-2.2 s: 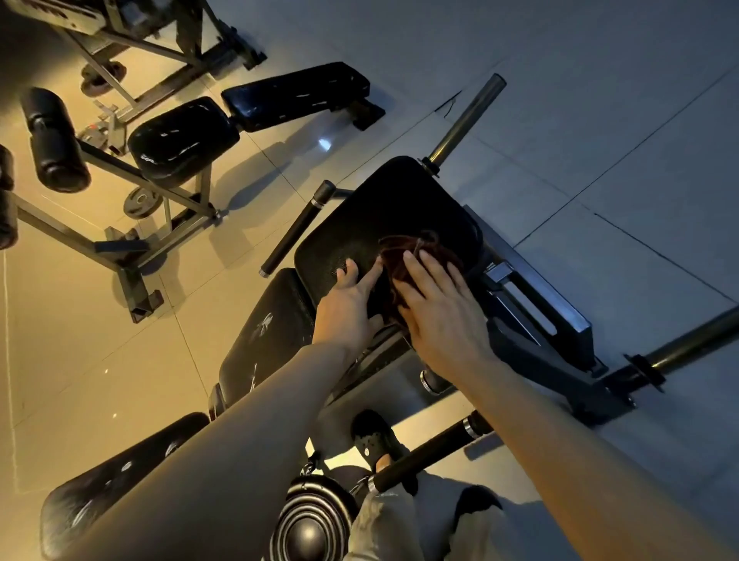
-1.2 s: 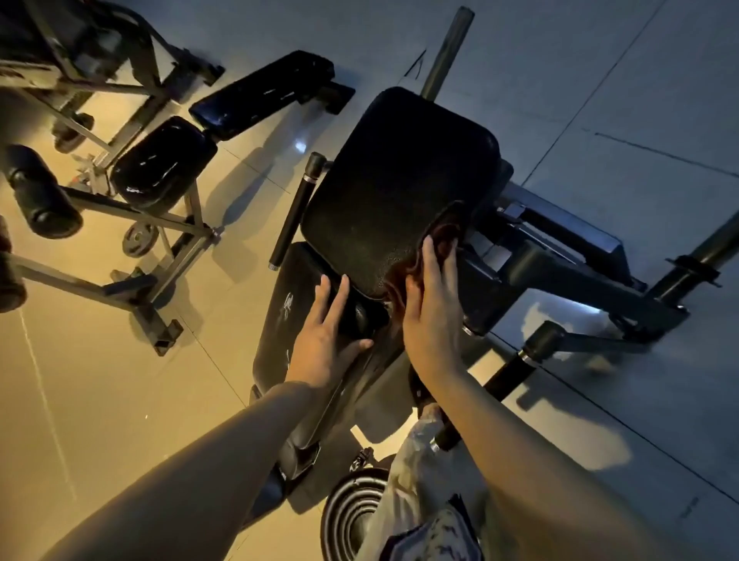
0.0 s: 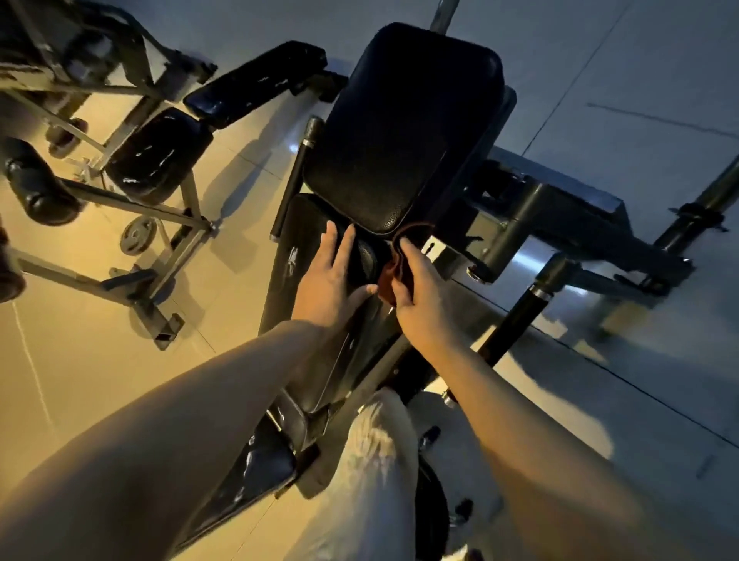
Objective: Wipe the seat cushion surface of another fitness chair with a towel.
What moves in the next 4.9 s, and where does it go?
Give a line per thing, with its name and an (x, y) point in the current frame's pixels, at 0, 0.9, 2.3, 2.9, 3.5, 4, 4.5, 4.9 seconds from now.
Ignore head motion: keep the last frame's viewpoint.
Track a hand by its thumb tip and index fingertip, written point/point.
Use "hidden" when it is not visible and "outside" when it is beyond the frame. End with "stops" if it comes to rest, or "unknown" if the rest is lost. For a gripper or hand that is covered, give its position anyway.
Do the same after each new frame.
brown towel: (396, 261) (388, 268) (381, 297) (378, 318) (374, 319) (374, 320) (373, 339) (368, 324)
left hand: (374, 288)/(349, 223) (357, 258)/(362, 234) (340, 313)/(343, 289) (336, 326)/(339, 302) (350, 353)/(336, 333) (338, 376)/(328, 351) (338, 372)/(325, 354) (340, 370)/(326, 353)
right hand: (394, 283)/(398, 236) (392, 278)/(388, 255) (381, 301)/(380, 274) (382, 320)/(375, 292) (373, 334)/(364, 312) (374, 324)/(364, 299) (381, 336)/(377, 329) (374, 330)/(368, 312)

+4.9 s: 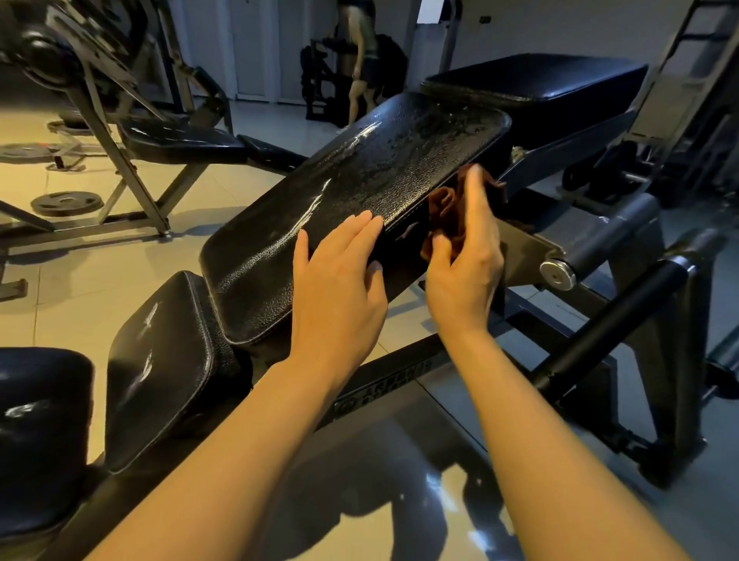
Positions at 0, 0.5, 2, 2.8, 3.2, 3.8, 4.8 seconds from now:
brown towel: (450, 212) (395, 257) (413, 269) (410, 266) (408, 249) (378, 309) (329, 320)
left hand: (372, 260)/(377, 209) (340, 300)/(355, 242) (338, 315)/(348, 251) (338, 317)/(347, 252) (337, 309)/(347, 250) (332, 313)/(346, 253) (262, 353)/(261, 289)
right hand: (446, 234)/(477, 173) (407, 253)/(404, 248) (419, 288)/(413, 251) (426, 281)/(414, 249) (412, 269)/(407, 225) (392, 323)/(384, 275) (344, 340)/(338, 295)

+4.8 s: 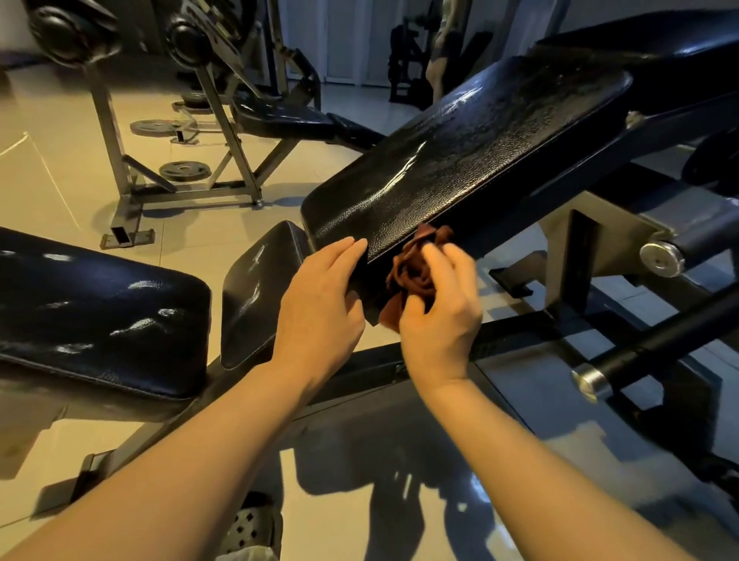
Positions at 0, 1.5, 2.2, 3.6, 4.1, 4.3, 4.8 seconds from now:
brown towel: (413, 270) (390, 280) (324, 331) (279, 346) (288, 350) (288, 370) (288, 350)
left hand: (352, 290)/(357, 233) (308, 320)/(317, 268) (255, 350)/(266, 299) (225, 391)/(240, 337) (227, 398)/(241, 340) (226, 394)/(239, 338) (235, 401)/(247, 342)
right hand: (424, 290)/(424, 246) (401, 297)/(403, 250) (339, 344)/(325, 308) (300, 361)/(284, 336) (306, 361)/(294, 338) (305, 374)/(290, 357) (299, 364)/(288, 334)

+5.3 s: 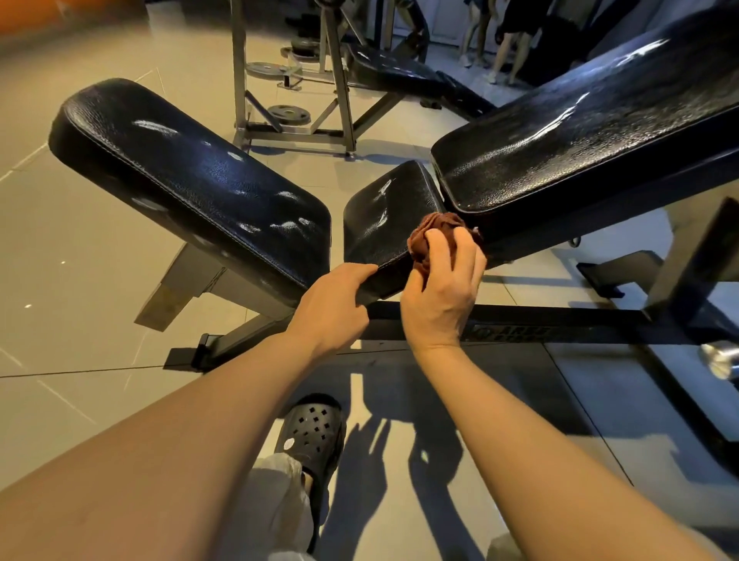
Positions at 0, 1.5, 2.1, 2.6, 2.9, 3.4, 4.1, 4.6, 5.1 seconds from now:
brown towel: (434, 237) (409, 314) (368, 321) (377, 332) (397, 289) (370, 308) (425, 253) (449, 259) (386, 286)
left hand: (359, 304)/(376, 258) (388, 287)/(392, 237) (327, 303)/(343, 260) (333, 301)/(355, 262) (332, 298)/(358, 257) (332, 299)/(363, 258) (372, 256)/(384, 240) (354, 277)/(382, 243) (317, 302)/(356, 269)
right hand: (425, 263)/(427, 236) (418, 326)/(413, 299) (377, 330)/(372, 309) (386, 339)/(389, 318) (390, 309)/(388, 287) (374, 309)/(373, 294) (426, 253)/(426, 247) (432, 276)/(455, 256) (372, 307)/(380, 279)

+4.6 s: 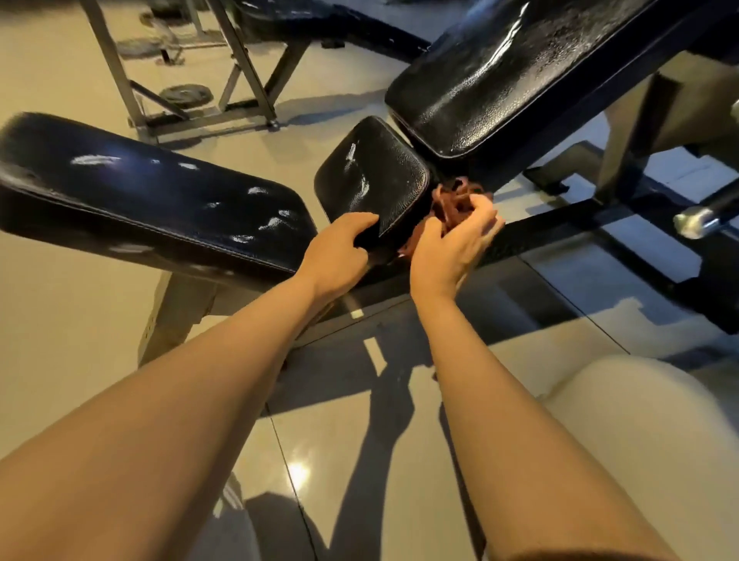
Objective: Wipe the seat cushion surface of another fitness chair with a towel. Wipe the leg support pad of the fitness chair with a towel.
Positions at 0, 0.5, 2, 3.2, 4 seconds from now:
brown towel: (448, 208) (390, 251) (236, 306) (83, 250) (19, 225)
left hand: (360, 253)/(374, 212) (335, 289)/(358, 245) (236, 311)/(223, 280) (98, 245)/(40, 235) (44, 222)/outside
right hand: (437, 228)/(453, 203) (383, 275)/(383, 247) (239, 336)/(234, 289) (210, 262)/(149, 221) (161, 250)/(124, 218)

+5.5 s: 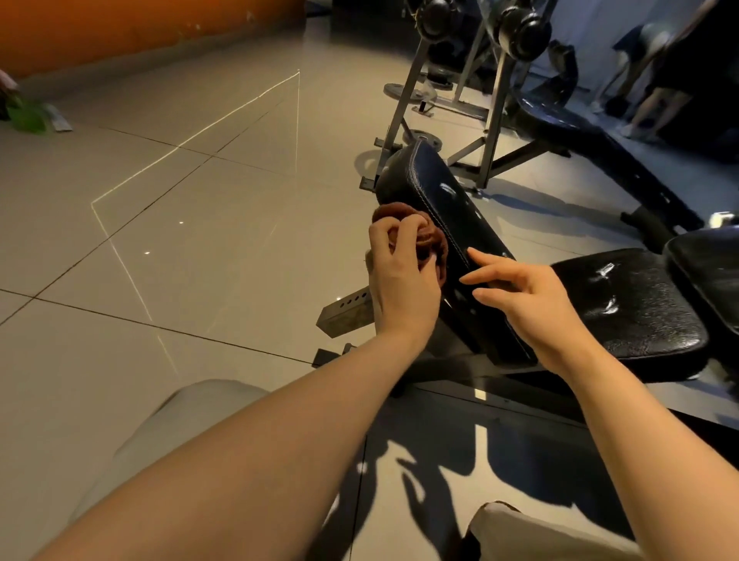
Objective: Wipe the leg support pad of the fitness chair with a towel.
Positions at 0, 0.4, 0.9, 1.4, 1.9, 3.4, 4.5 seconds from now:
brown towel: (416, 234) (433, 247) (438, 270) (465, 309) (481, 333) (456, 317) (466, 322)
left hand: (432, 254)/(424, 219) (448, 266)/(433, 237) (453, 286)/(438, 258) (471, 312)/(460, 290) (496, 326)/(463, 303) (446, 295)/(436, 281) (480, 336)/(467, 319)
right hand: (474, 291)/(458, 277) (497, 296)/(483, 260) (508, 312)/(497, 273) (527, 330)/(510, 296) (522, 336)/(510, 304) (498, 326)/(495, 290) (534, 356)/(516, 320)

